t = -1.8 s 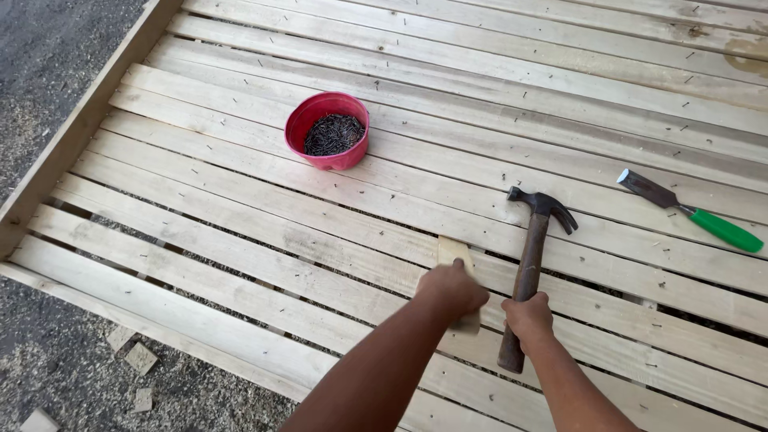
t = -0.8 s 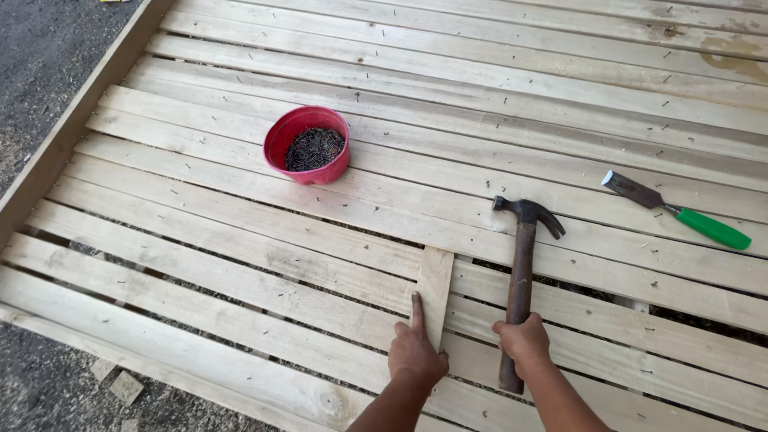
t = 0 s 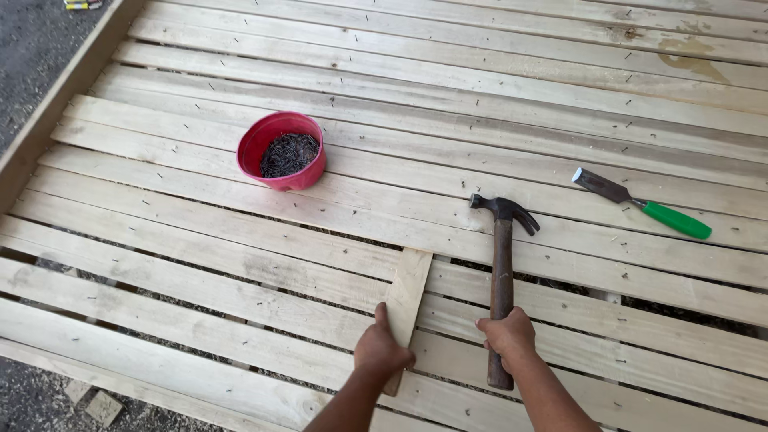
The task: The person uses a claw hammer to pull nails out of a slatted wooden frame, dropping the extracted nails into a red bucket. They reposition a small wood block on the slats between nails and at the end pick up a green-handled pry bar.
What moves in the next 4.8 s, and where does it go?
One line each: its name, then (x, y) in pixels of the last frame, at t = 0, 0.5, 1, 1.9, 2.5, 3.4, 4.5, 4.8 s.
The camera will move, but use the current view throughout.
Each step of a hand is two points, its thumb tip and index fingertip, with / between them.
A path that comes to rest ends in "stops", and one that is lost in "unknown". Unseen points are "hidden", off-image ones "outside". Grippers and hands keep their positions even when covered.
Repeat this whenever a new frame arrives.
claw hammer with wooden handle: (502, 269) (495, 265) (484, 262) (485, 255) (484, 268) (486, 271) (491, 277) (482, 276)
small flat wood block: (404, 312) (403, 306) (399, 224) (387, 177) stops
left hand: (406, 360)/(376, 303) (392, 368)/(371, 308) (411, 264)/(374, 224) (418, 242)/(428, 210) (414, 237)/(428, 212) (417, 264)/(419, 224) (426, 290)/(419, 227) (428, 289)/(419, 226)
right hand: (478, 323)/(497, 320) (475, 296)/(488, 311) (458, 296)/(466, 302) (467, 283)/(464, 279) (459, 305)/(467, 303) (472, 313)/(483, 306) (481, 330)/(494, 335) (483, 334)/(496, 334)

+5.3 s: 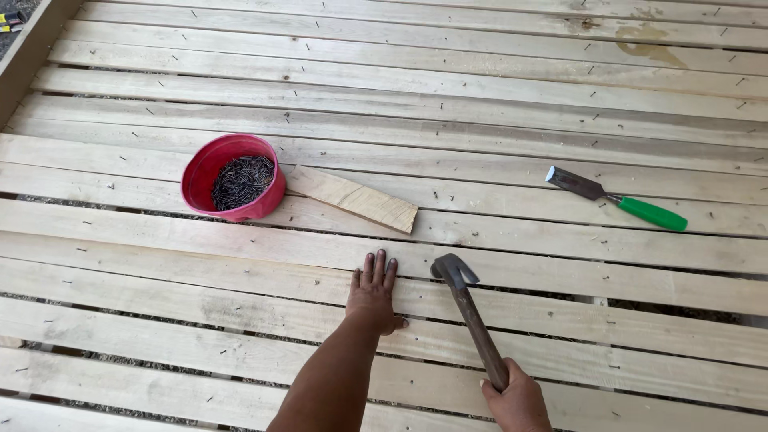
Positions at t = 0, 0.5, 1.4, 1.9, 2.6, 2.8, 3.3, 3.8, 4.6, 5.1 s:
claw hammer with wooden handle: (472, 314) (489, 281) (488, 284) (485, 273) (460, 303) (477, 289) (494, 252) (493, 235) stops
small flat wood block: (354, 198) (354, 198) (354, 198) (354, 198) (354, 198) (354, 198) (354, 198) (343, 187) (390, 203) (394, 236)
right hand: (482, 383)/(495, 375) (477, 342)/(488, 346) (469, 334)/(486, 320) (475, 332)/(485, 330) (480, 362)/(493, 350) (480, 348)/(494, 341) (466, 290)/(470, 300) (464, 278)/(473, 287) (470, 278)/(480, 285) (470, 273)/(475, 281)

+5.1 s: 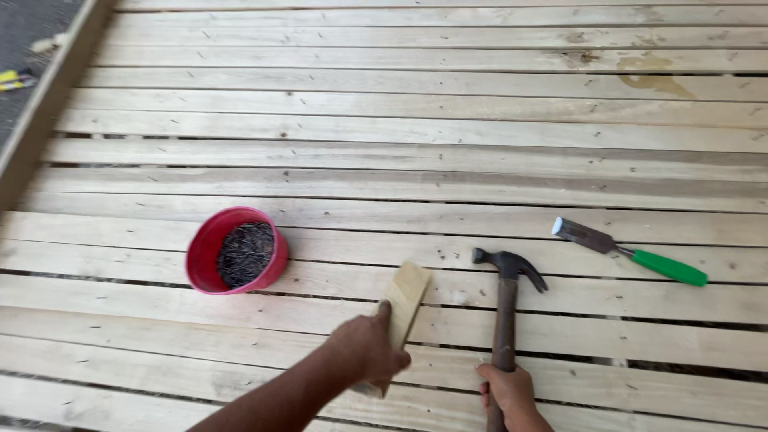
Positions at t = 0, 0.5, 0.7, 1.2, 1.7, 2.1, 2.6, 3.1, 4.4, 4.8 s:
claw hammer with wooden handle: (505, 317) (503, 319) (502, 319) (504, 318) (503, 318) (503, 321) (481, 318) (480, 323) (497, 304) (493, 302)
small flat wood block: (397, 317) (383, 351) (370, 339) (397, 360) (401, 339) (396, 361) (402, 343) (395, 363) (362, 200) (362, 200)
left hand: (402, 360)/(378, 299) (395, 377)/(374, 363) (398, 345)/(379, 344) (416, 430)/(376, 364) (424, 327)/(411, 337) (411, 429)/(376, 361) (419, 361)/(400, 358) (407, 425)/(375, 364) (405, 290)/(412, 257) (404, 289)/(412, 268)
right hand: (478, 362)/(484, 370) (471, 369)/(477, 379) (470, 368)/(477, 377) (472, 369)/(480, 377) (470, 367)/(476, 376) (470, 367)/(478, 375) (462, 369)/(470, 371) (459, 369)/(471, 372) (466, 348)/(473, 355) (463, 345)/(473, 350)

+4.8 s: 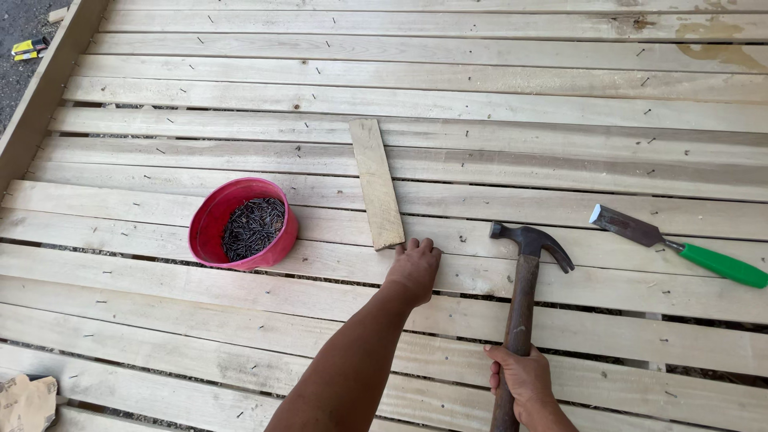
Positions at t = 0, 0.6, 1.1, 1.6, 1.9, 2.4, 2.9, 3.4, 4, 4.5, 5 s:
claw hammer with wooden handle: (522, 300) (510, 303) (515, 303) (512, 305) (507, 311) (522, 311) (505, 323) (513, 326) (519, 329) (505, 335) (529, 312)
left hand: (421, 281)/(431, 258) (419, 286)/(426, 256) (418, 287)/(425, 256) (416, 280)/(427, 258) (415, 304)/(412, 261) (446, 334)/(410, 263) stops
right hand: (486, 346)/(497, 352) (480, 353)/(494, 357) (486, 355)/(497, 359) (498, 335)/(496, 355) (487, 354)/(497, 348) (511, 365)/(530, 363) (504, 379)/(519, 382) (515, 374)/(528, 367) (514, 372)/(526, 368) (514, 386)/(529, 379) (510, 353)/(521, 368)

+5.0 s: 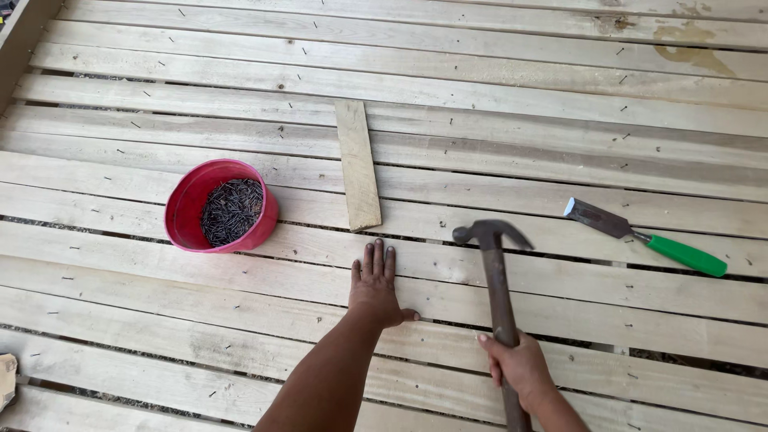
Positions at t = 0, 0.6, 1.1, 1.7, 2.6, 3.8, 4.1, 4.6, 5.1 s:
claw hammer with wooden handle: (499, 298) (514, 292) (515, 284) (516, 277) stops
small flat wood block: (358, 164) (358, 164) (359, 153) (363, 151) (418, 246) (392, 274) (391, 285) (386, 276) (366, 146)
left hand: (419, 320)/(388, 246) (374, 254)/(367, 247) (399, 202)/(373, 164) (383, 207)/(360, 162) (438, 280)/(407, 225) (413, 291)/(382, 250) (395, 352)/(378, 284) (384, 319)/(365, 256) (358, 196)/(353, 154)
right hand: (479, 336)/(490, 351) (490, 325)/(505, 333) (491, 319)/(502, 327) (492, 316)/(503, 324) (491, 315)/(500, 323) (487, 314)/(500, 321) (488, 316)/(500, 325) (489, 316)/(500, 322) (489, 310)/(498, 322)

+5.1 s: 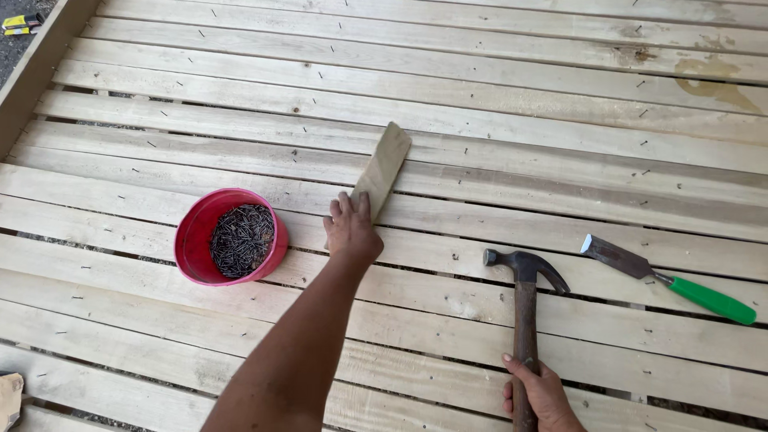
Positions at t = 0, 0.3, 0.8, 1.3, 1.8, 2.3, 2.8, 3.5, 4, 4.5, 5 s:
claw hammer with wooden handle: (526, 323) (523, 314) (462, 287) (456, 291) (462, 288) (463, 287) (465, 287) (463, 290) (508, 292) (499, 286) (506, 286)
left hand: (368, 234)/(363, 190) (406, 268)/(411, 226) (404, 260)/(414, 222) (406, 265)/(415, 225) (401, 256)/(418, 226) (403, 262)/(414, 228) (405, 259)/(415, 225) (406, 263)/(414, 228) (411, 264)/(414, 227) (437, 302)/(415, 230) (437, 310)/(415, 235)
right hand: (500, 359)/(510, 371) (501, 345)/(515, 343) (447, 290)/(452, 287) (440, 297)/(444, 299) (443, 273)/(450, 283) (443, 280)/(452, 288) (447, 284)/(454, 288) (467, 272)/(455, 298) (486, 318)/(502, 304) (489, 315)/(499, 322) (497, 316)/(504, 326)

